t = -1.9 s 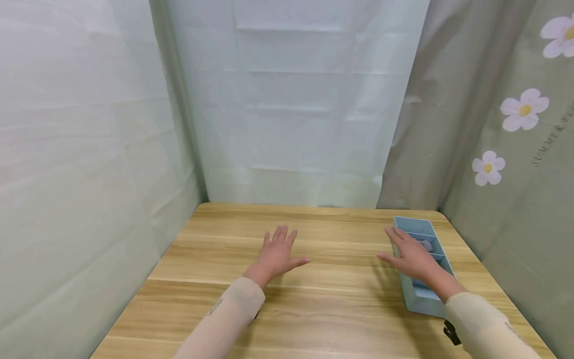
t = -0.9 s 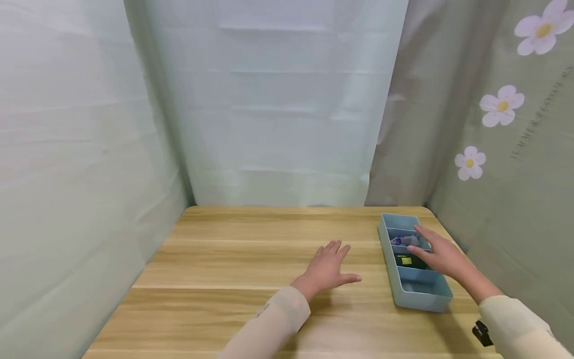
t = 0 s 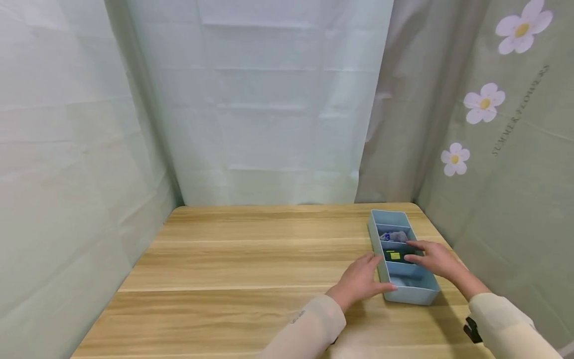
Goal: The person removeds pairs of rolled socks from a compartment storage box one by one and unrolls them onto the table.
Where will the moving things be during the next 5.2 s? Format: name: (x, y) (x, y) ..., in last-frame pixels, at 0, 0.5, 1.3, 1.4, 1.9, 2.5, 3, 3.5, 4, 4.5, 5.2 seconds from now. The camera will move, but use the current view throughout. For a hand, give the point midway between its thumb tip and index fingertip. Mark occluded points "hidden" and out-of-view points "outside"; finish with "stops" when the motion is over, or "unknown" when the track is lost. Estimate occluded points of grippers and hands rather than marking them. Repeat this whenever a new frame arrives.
pair of dark green socks with yellow marks: (397, 256) (397, 256) (397, 257) (396, 257) (397, 258) (398, 257) (400, 255) (401, 246) (400, 235) (372, 233) (338, 248)
right hand: (397, 252) (394, 254) (389, 257) (389, 258) (391, 259) (391, 261) (392, 256) (396, 244) (395, 232) (367, 230) (329, 243)

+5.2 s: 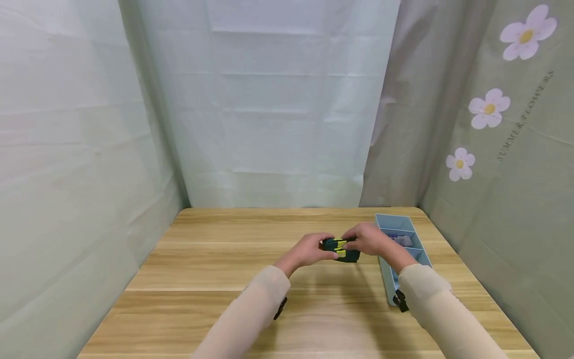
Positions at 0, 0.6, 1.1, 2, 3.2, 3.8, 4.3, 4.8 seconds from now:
pair of dark green socks with yellow marks: (341, 250) (315, 258) (310, 254) (304, 243) (310, 269) (316, 280) stops
left hand: (328, 246) (302, 254) (297, 246) (293, 244) (296, 270) (302, 283) (303, 284) (300, 275)
right hand: (333, 245) (310, 250) (304, 258) (297, 252) (305, 270) (314, 280) (314, 281) (312, 285)

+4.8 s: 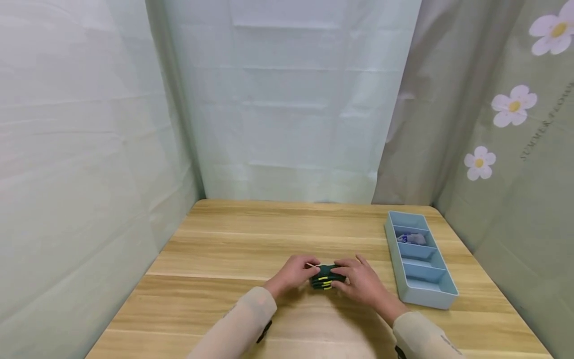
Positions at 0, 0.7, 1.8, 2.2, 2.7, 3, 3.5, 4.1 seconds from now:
left hand: (311, 268) (312, 272) (312, 268) (314, 273) (311, 261) (312, 264) (308, 255) (308, 252)
right hand: (323, 278) (321, 285) (320, 293) stops

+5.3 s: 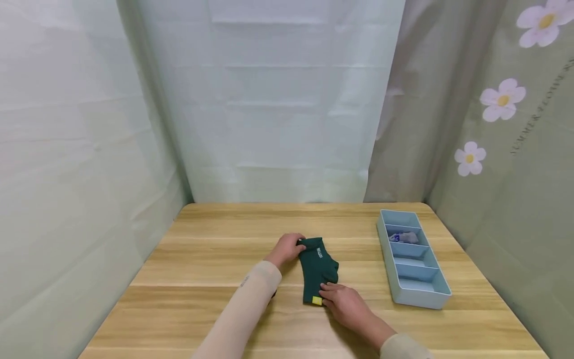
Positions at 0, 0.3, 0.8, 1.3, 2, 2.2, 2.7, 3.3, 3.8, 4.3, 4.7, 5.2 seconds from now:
left hand: (295, 244) (292, 237) (290, 237) (297, 243) (297, 241) (296, 241) (290, 244) (279, 249) (273, 257) (283, 254) (281, 257) (278, 263)
right hand: (311, 299) (311, 298) (312, 299) (312, 299) (312, 303) (311, 304) (317, 300) (328, 285) (335, 277) (329, 272) (330, 273) (332, 268)

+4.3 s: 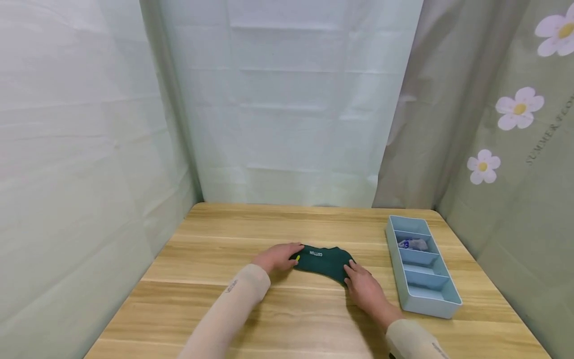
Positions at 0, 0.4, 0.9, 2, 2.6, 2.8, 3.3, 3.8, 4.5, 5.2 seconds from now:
pair of dark green socks with yellow marks: (323, 260) (324, 262) (321, 262) (325, 262) (325, 266) (325, 267) (326, 271) (329, 270) (330, 275) (328, 275)
left hand: (291, 255) (289, 258) (285, 264) (292, 273) (296, 284) (298, 287) (302, 289) (307, 276) (310, 288) (315, 295)
right hand: (336, 275) (337, 276) (339, 272) (338, 264) (337, 261) (337, 260) (336, 260) (329, 270) (329, 271) (327, 266)

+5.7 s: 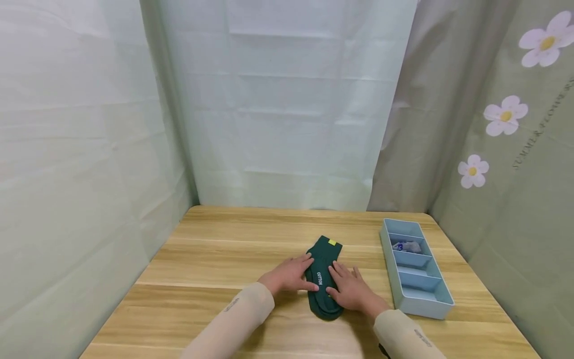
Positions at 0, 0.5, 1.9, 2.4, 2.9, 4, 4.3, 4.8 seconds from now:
pair of dark green socks with yellow marks: (324, 277) (322, 277) (323, 277) (322, 277) (323, 277) (329, 278) stops
left hand: (306, 274) (303, 278) (296, 270) stops
right hand: (319, 279) (318, 279) (324, 269) (323, 271) (326, 266) (339, 267) (351, 268) (334, 271)

